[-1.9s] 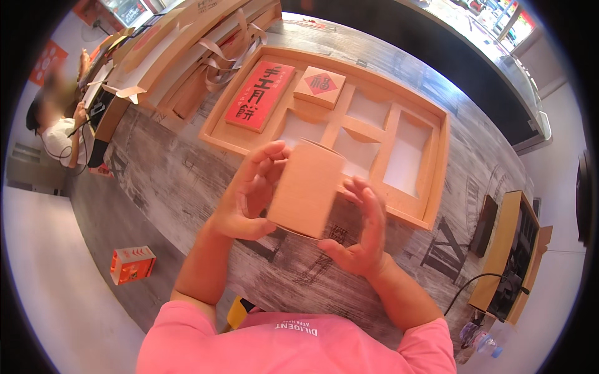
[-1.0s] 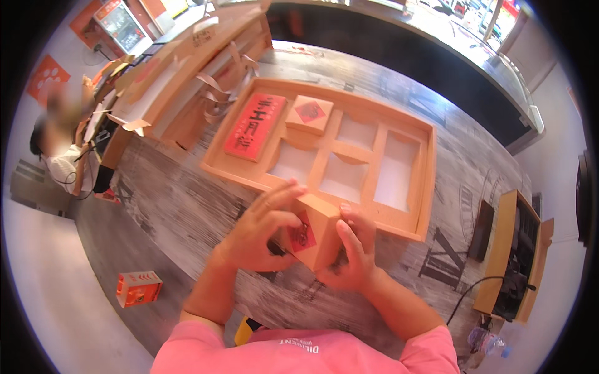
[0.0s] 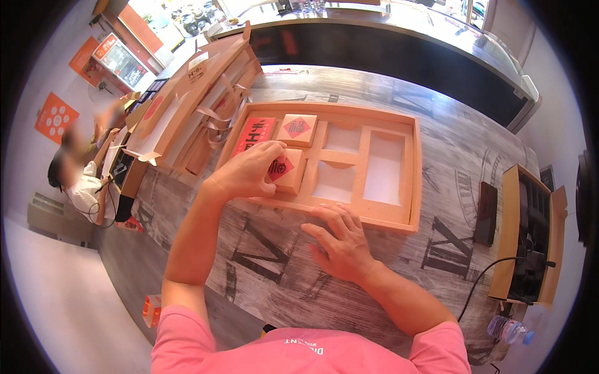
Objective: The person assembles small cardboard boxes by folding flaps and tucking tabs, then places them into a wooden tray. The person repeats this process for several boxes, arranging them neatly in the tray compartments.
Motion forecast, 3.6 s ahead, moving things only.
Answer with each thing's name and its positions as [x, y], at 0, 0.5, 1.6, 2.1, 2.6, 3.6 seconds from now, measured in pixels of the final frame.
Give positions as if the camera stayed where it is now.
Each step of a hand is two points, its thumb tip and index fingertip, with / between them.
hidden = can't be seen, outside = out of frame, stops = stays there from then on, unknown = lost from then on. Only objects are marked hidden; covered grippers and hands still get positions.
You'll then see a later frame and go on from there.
small kraft box with red diamond and black lettering: hidden [194, 73] [194, 73] [187, 87] [185, 86] [174, 79]
left hand: [272, 184]/[279, 160] [279, 186]/[285, 165] [196, 108]/[191, 98] [180, 112]/[178, 96] [187, 100]/[202, 87] [194, 112]/[173, 106]

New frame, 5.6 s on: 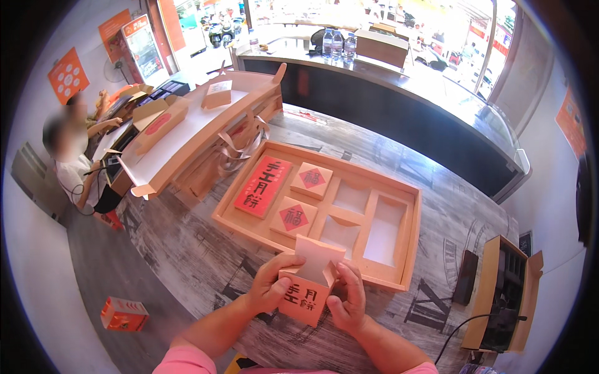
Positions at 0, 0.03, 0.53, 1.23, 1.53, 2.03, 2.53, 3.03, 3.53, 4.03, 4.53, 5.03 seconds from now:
small kraft box with red diamond and black lettering: [305, 290] [306, 291] [304, 292] [306, 297] [304, 301] [305, 297] [302, 301] [301, 303] [302, 303] [301, 301] [304, 307] [314, 306]
left hand: [288, 279]/[299, 256] [288, 279]/[300, 258] [289, 283]/[306, 263] [294, 284]/[310, 267] [297, 283]/[305, 272] [295, 275]/[299, 257] [302, 283]/[308, 267] [305, 286]/[310, 267] [309, 285]/[315, 269] [301, 271]/[311, 265] [300, 275]/[311, 270] [299, 306]/[314, 263]
right hand: [325, 299]/[339, 265] [325, 299]/[338, 265] [325, 287]/[341, 263] [326, 294]/[327, 272] [328, 295]/[325, 280] [325, 293]/[336, 276] [324, 294]/[330, 288] [325, 296]/[333, 290] [331, 293]/[336, 291] [317, 300]/[330, 280] [326, 295]/[328, 277] [344, 287]/[336, 275]

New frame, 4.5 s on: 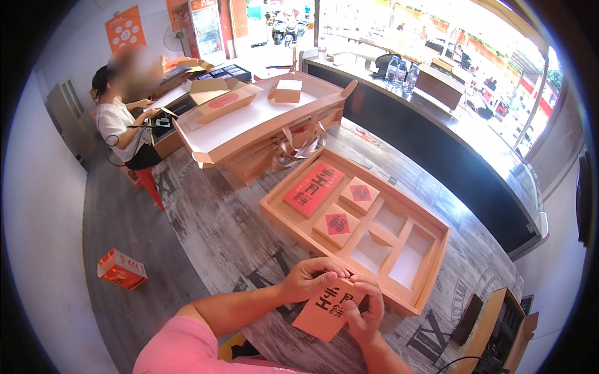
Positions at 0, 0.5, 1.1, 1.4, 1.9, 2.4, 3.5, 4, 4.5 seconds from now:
small kraft box with red diamond and black lettering: [328, 307] [340, 308] [335, 291] [339, 293] [332, 292] [336, 285] stops
left hand: [333, 277]/[343, 276] [327, 304]/[349, 269] [330, 290]/[342, 254] [334, 292]/[343, 265] [328, 283]/[333, 275] [329, 269]/[332, 263] [333, 288]/[338, 273] [327, 292]/[333, 282] [326, 293]/[330, 281]
right hand: [348, 302]/[356, 285] [368, 297]/[363, 285] [352, 323]/[370, 274] [346, 307]/[362, 282] [343, 308]/[353, 283] [331, 308]/[363, 282] [337, 301]/[346, 292] [335, 299]/[358, 293] [340, 300]/[356, 295]

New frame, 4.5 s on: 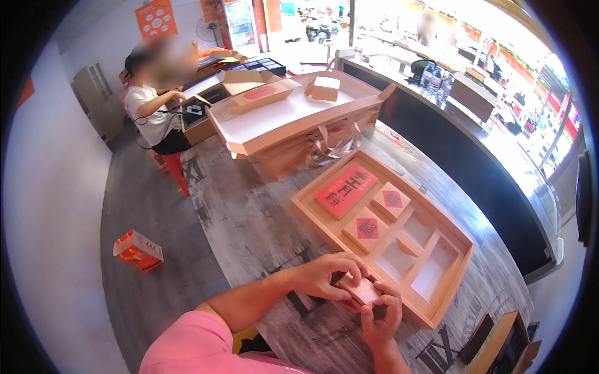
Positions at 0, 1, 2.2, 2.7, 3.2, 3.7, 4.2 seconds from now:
small kraft box with red diamond and black lettering: [358, 292] [358, 293] [352, 293] [363, 286] [370, 293] [368, 287] [365, 291]
left hand: [348, 297]/[353, 285] [341, 295]/[344, 286] [336, 302]/[355, 277] [333, 315]/[366, 258] [339, 314]/[358, 276] [344, 316]/[367, 247] [335, 310]/[361, 251]
right hand: [360, 305]/[376, 301] [365, 310]/[375, 305] [352, 310]/[363, 310] [351, 319]/[397, 280] [353, 328]/[402, 283] [344, 320]/[392, 283] [345, 324]/[401, 283]

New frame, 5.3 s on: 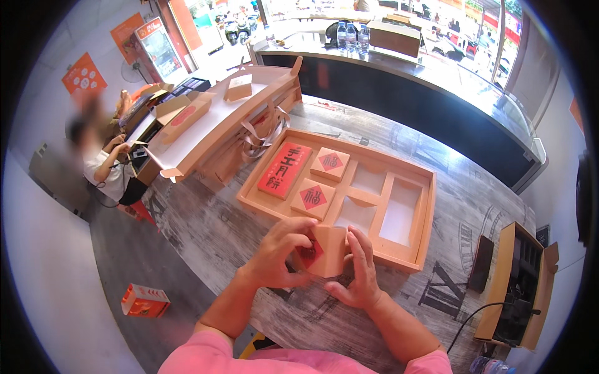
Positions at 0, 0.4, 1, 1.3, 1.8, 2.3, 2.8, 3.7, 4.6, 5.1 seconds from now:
small kraft box with red diamond and black lettering: [321, 251] [355, 180] [372, 174] stops
small kraft box with black lettering: [239, 88] [239, 88] [239, 88] [239, 88] [239, 88] [239, 88] [241, 86] [273, 58] [380, 221] [333, 248]
left hand: [311, 269]/[309, 243] [345, 200]/[341, 173] [364, 185]/[374, 165] [366, 193]/[368, 177] [355, 161]/[352, 159] [244, 92]/[244, 83] [241, 103]/[254, 91] [246, 93]/[245, 63] [340, 285]/[355, 267] [318, 255]/[325, 221]
right hand: [325, 283]/[348, 234] [324, 273]/[331, 249] [325, 270]/[329, 250] [324, 269]/[326, 250] [330, 273]/[330, 256] [331, 272]/[330, 257] [330, 276]/[329, 261] [328, 275]/[336, 245] [377, 248]/[384, 226] [352, 264]/[348, 244]

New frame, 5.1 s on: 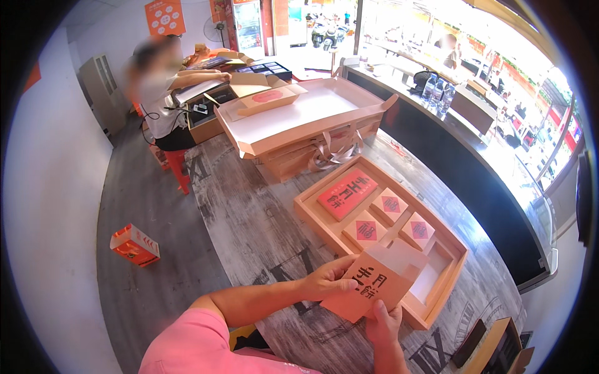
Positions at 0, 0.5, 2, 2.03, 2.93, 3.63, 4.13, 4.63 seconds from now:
small kraft box with black lettering: [369, 284] [371, 294] [349, 303] [349, 303] [345, 308] [354, 318] [364, 296] [362, 299]
left hand: [355, 285]/[370, 257] [352, 300]/[373, 262] [357, 283]/[366, 273] [358, 284]/[367, 275] [359, 277]/[369, 279] [353, 304]/[373, 287] [355, 293]/[369, 270] [359, 288]/[360, 282]
right hand: [378, 304]/[378, 284] [376, 303]/[406, 273] [374, 307]/[382, 296] [375, 306]/[381, 297] [365, 309]/[376, 296] [380, 305]/[382, 294] [387, 324]/[391, 282] [361, 306]/[374, 293]

